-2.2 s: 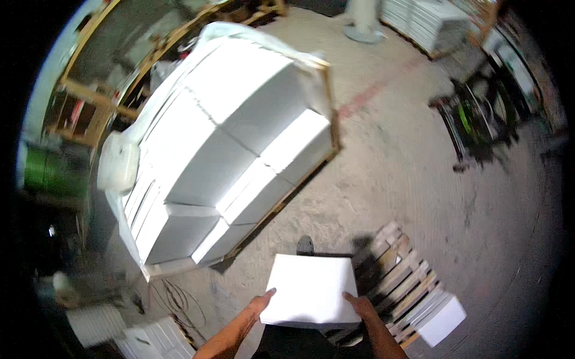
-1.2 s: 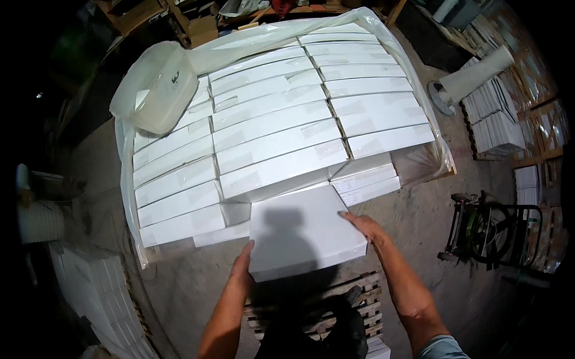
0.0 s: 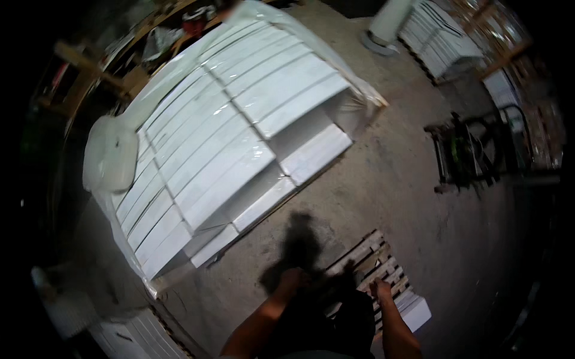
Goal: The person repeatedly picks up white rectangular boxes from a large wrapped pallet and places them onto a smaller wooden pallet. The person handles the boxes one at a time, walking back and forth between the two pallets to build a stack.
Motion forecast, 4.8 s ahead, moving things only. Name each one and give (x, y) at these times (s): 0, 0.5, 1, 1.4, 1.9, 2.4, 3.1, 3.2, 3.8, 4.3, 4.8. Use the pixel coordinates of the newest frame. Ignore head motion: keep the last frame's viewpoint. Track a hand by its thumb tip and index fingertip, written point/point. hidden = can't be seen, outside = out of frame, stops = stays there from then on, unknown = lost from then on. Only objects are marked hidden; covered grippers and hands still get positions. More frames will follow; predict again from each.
white rectangular box: (414, 314) (414, 314) (414, 314) (413, 315) (397, 319) (356, 321) (351, 241) (350, 218) (339, 168) (338, 156) (319, 131)
left hand: (300, 269)/(305, 271) (340, 294)/(340, 298) (397, 317)/(388, 314) (406, 314)/(398, 312) (395, 310)/(385, 306) (336, 309)/(323, 308) (309, 250)/(307, 259) (307, 234)/(307, 243) (305, 191)/(308, 204) (293, 191)/(301, 189) (300, 177)/(305, 174)
right hand: (375, 277)/(370, 283) (375, 346)/(370, 347) (394, 341)/(392, 342) (407, 330)/(401, 334) (392, 332)/(384, 332) (364, 328)/(357, 335) (383, 237)/(390, 244) (382, 215)/(390, 221) (367, 150)/(377, 160) (390, 132)/(376, 141) (329, 112)/(324, 130)

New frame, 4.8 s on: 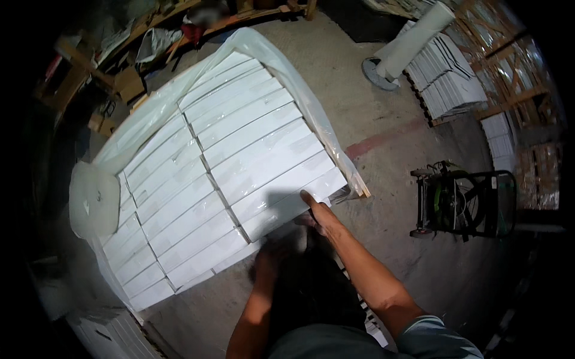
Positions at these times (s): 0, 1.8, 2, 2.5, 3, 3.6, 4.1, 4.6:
white rectangular box: (295, 203) (283, 184) stops
white rectangular box: (368, 341) (368, 341) (368, 341) (367, 340) (357, 341) (322, 345) (322, 344) (300, 311)
left hand: (271, 246)/(276, 241) (307, 307)/(305, 311) (330, 331)/(325, 332) (366, 337)/(360, 335) (365, 332)/(358, 328) (330, 338)/(312, 339) (297, 348)/(289, 342) (259, 313)/(259, 308)
right hand: (305, 195)/(299, 206) outside outside (366, 352)/(363, 355) (355, 354)/(354, 354) (327, 350)/(331, 350) (349, 345)/(348, 342) (341, 298)/(339, 295)

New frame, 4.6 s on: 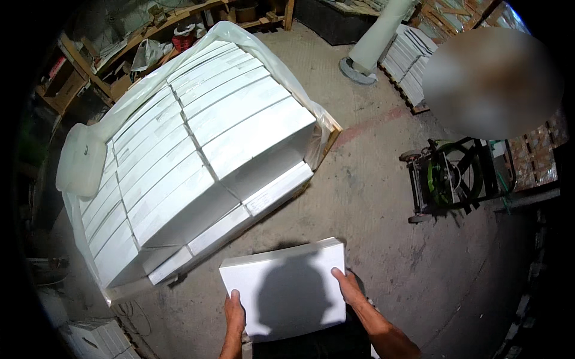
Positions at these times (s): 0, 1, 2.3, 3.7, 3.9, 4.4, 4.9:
white rectangular box: (286, 291) (281, 229) (283, 257) (201, 295) (195, 288) (229, 314) (192, 299)
left hand: (235, 291)/(238, 289) (253, 251)/(258, 258) (255, 273)/(264, 281) (188, 301)/(188, 296) (183, 293)/(185, 290) (217, 322)/(219, 322) (170, 297)/(179, 298)
right hand: (334, 269)/(333, 271) (308, 214)/(315, 221) (300, 226)/(313, 232) (221, 266)/(237, 274) (214, 262)/(233, 269) (243, 287)/(260, 290) (214, 270)/(233, 278)

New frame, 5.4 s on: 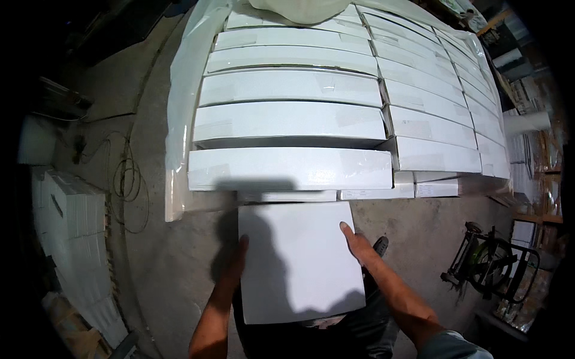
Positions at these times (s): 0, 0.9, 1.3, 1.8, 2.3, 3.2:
white rectangular box: (301, 261) (282, 195) (298, 191) (295, 197) (287, 190) (308, 192)
left hand: (243, 236)/(246, 243) (224, 201)/(235, 188) (226, 199)/(241, 186) (232, 191)/(252, 203) (233, 183)/(244, 183) (381, 235)/(366, 234)
right hand: (345, 224)/(346, 240) (354, 179)/(341, 176) (366, 205)/(348, 215) (403, 248)/(391, 255) (436, 288)/(430, 291) (373, 354)/(367, 356)

